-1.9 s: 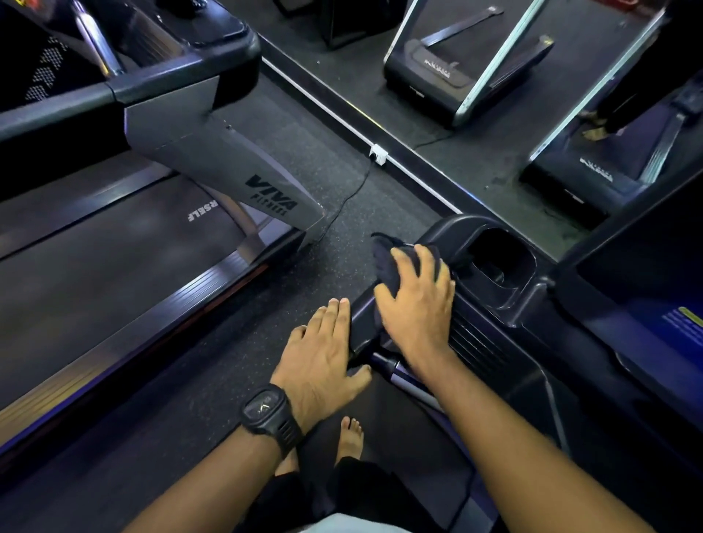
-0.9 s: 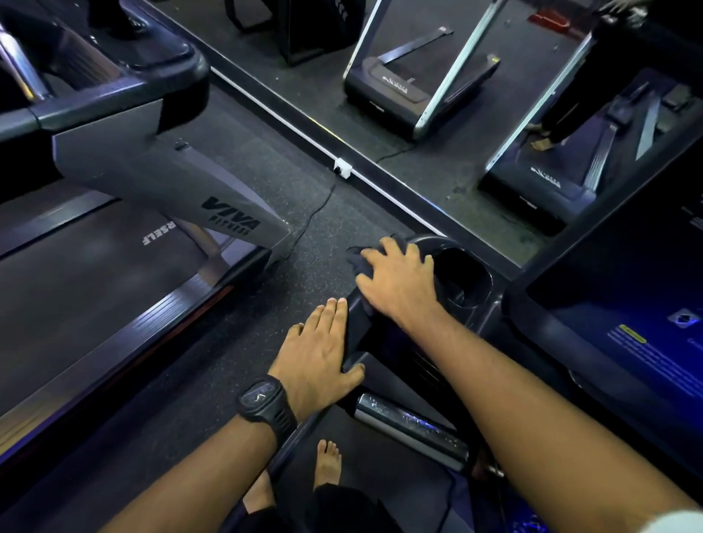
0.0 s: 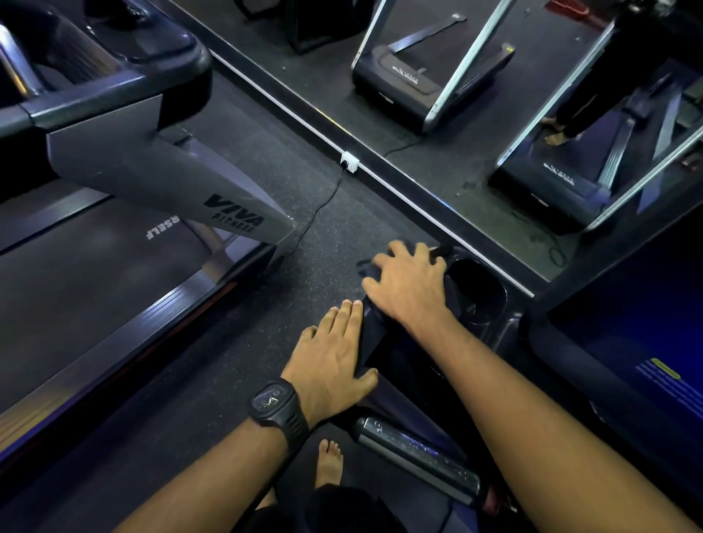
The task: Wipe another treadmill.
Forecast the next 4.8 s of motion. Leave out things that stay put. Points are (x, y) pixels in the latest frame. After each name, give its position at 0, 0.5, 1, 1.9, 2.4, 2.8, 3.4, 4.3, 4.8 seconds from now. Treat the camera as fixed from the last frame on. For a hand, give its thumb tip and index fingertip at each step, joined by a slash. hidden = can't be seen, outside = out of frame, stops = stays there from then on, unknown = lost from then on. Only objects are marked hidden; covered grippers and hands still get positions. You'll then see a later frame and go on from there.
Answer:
dark cleaning cloth: (398, 277) (394, 275) (434, 252) (410, 295) (422, 302) (425, 319) (430, 349) (438, 381) (385, 358)
left hand: (378, 361)/(359, 293) (382, 356)/(365, 288) (386, 358)/(377, 288) (379, 367)/(374, 299) (376, 383)/(368, 311) (368, 392)/(366, 319) (371, 397)/(363, 319) (364, 399)/(366, 324) (352, 401)/(358, 329)
right hand: (368, 277)/(380, 264) (366, 270)/(373, 260) (402, 254)/(420, 234) (378, 304)/(397, 266) (400, 332)/(416, 281) (409, 348)/(420, 294) (424, 399)/(394, 349) (450, 418)/(412, 408) (404, 382)/(391, 379)

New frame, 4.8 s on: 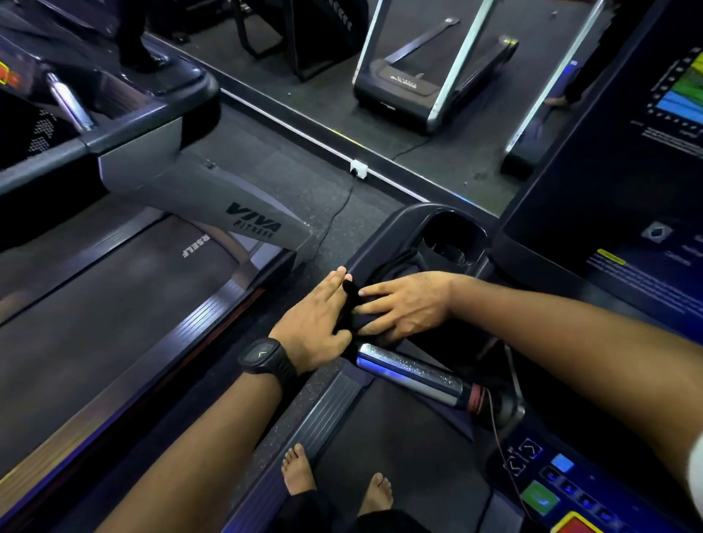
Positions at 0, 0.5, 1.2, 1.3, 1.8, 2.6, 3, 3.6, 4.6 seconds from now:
dark cleaning cloth: (379, 302) (403, 291) (404, 296) (406, 298) (411, 304) (417, 299) (408, 280) (404, 249) (424, 246)
left hand: (345, 326)/(347, 271) (347, 331)/(348, 269) (348, 332)/(346, 269) (346, 334)/(345, 270) (352, 328)/(350, 269) (351, 326)/(352, 267) (362, 315)/(362, 257) (370, 302)/(372, 245) (379, 293)/(379, 239)
right hand: (396, 319)/(388, 322) (407, 309)/(383, 306) (418, 327)/(390, 297) (413, 333)/(383, 299) (418, 336)/(384, 300) (420, 331)/(402, 285) (396, 297)/(409, 252) (390, 262)/(421, 231) (414, 250)/(446, 243)

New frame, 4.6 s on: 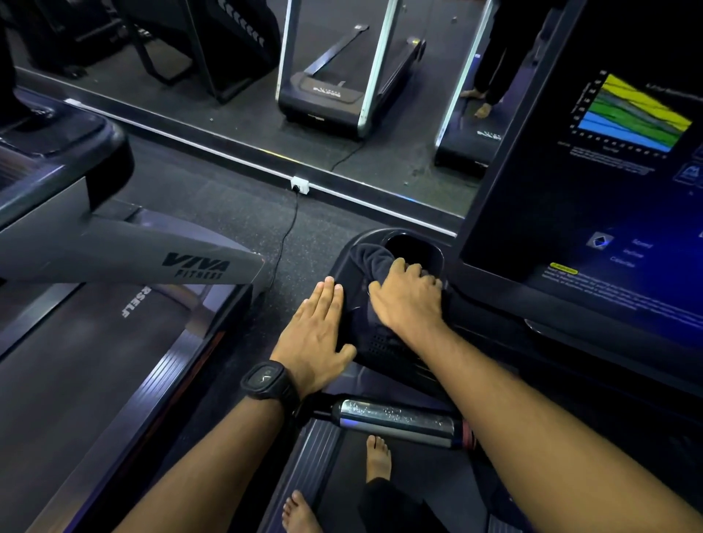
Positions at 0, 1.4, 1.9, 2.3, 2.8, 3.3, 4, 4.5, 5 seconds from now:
dark cleaning cloth: (384, 277) (385, 271) (387, 280) (397, 245) (405, 259) (422, 253) (426, 245) (426, 254) (425, 246)
left hand: (349, 340)/(337, 281) (357, 316)/(345, 263) (354, 319)/(343, 268) (354, 317)/(343, 267) stops
right hand: (376, 284)/(405, 268) (389, 262)/(391, 258) (398, 281)/(392, 270) (400, 261)/(392, 229) (401, 271)/(399, 259) (406, 268)/(411, 252) (404, 273)/(400, 253) (409, 273)/(407, 268) (406, 281)/(406, 266)

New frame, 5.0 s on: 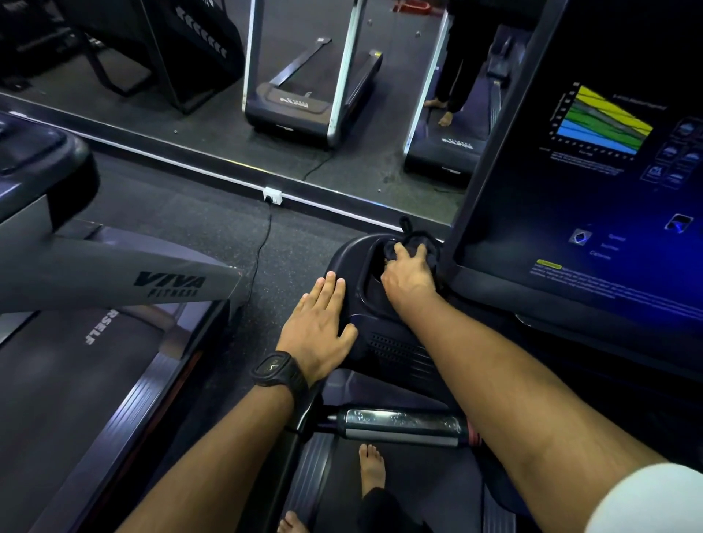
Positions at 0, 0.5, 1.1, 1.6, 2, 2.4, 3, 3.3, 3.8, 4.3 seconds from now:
dark cleaning cloth: (413, 251) (394, 258) (386, 268) (419, 260) (424, 254) (405, 279) (385, 308) (382, 309) (391, 350) (377, 349)
left hand: (350, 319)/(339, 274) (349, 321)/(339, 274) (349, 321)/(340, 274) (347, 321)/(338, 275) (347, 321)/(338, 275) (346, 325)/(337, 277) (336, 341)/(330, 294) (336, 350)/(326, 300) (332, 368)/(324, 313) (333, 374)/(323, 318)
right hand: (397, 286)/(395, 271) (398, 256)/(393, 246) (389, 271)/(388, 265) (397, 282)/(404, 261) (406, 277)/(409, 256) (387, 293)/(401, 260) (370, 342)/(367, 292) (369, 345)/(357, 288) (419, 383)/(379, 366) (386, 381)/(352, 377)

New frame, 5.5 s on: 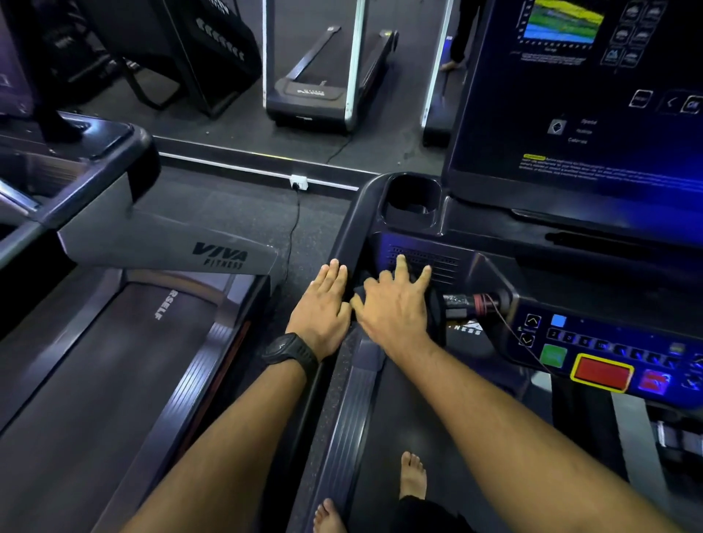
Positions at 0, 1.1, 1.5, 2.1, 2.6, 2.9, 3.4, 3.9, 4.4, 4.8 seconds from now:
dark cleaning cloth: (404, 303) (407, 302) (410, 305) (403, 306) (419, 305) (427, 306) (437, 304) (441, 303) (445, 304) (436, 303)
right hand: (357, 300)/(378, 294) (360, 296)/(378, 291) (365, 308)/(385, 297) (368, 288)/(390, 288) (382, 292)/(403, 291) (388, 284)/(409, 288) (406, 304)/(428, 304) (411, 298)/(433, 296) (406, 282)/(425, 290) (392, 290)/(413, 298)

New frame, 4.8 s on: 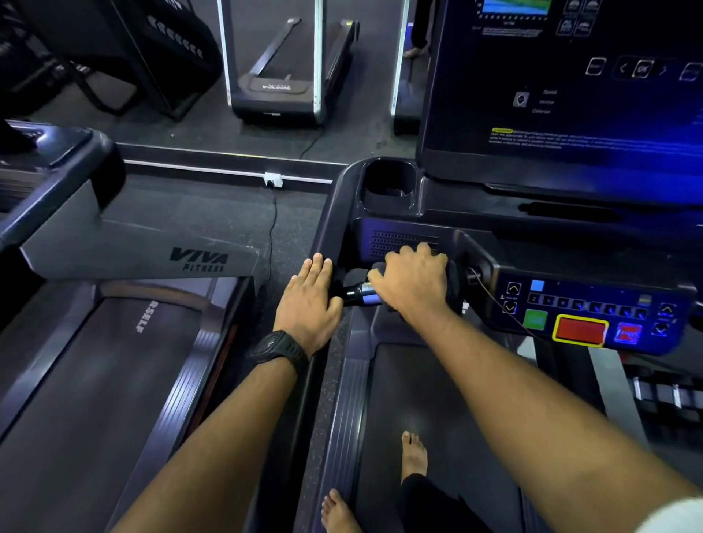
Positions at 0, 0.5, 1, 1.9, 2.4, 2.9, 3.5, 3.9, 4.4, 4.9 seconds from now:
dark cleaning cloth: (422, 281) (399, 285) (390, 286) (388, 284) (391, 286) (416, 279) (353, 317) (332, 346) (332, 370) (317, 372)
left hand: (333, 294)/(325, 256) (333, 291)/(325, 255) (335, 290)/(326, 257) (333, 294)/(326, 257) (332, 295)/(325, 257) (332, 299)/(326, 260) (314, 334)/(318, 291) (315, 355)/(311, 315) (315, 367)/(309, 330) (306, 388)/(302, 350)
right hand: (378, 273)/(399, 279) (359, 281)/(379, 282) (348, 280)/(366, 279) (370, 311)/(360, 277) (349, 295)/(369, 271) (371, 291)/(399, 261) (351, 331)/(361, 302) (322, 326)/(337, 312) (323, 353)/(329, 335) (313, 362)/(329, 328)

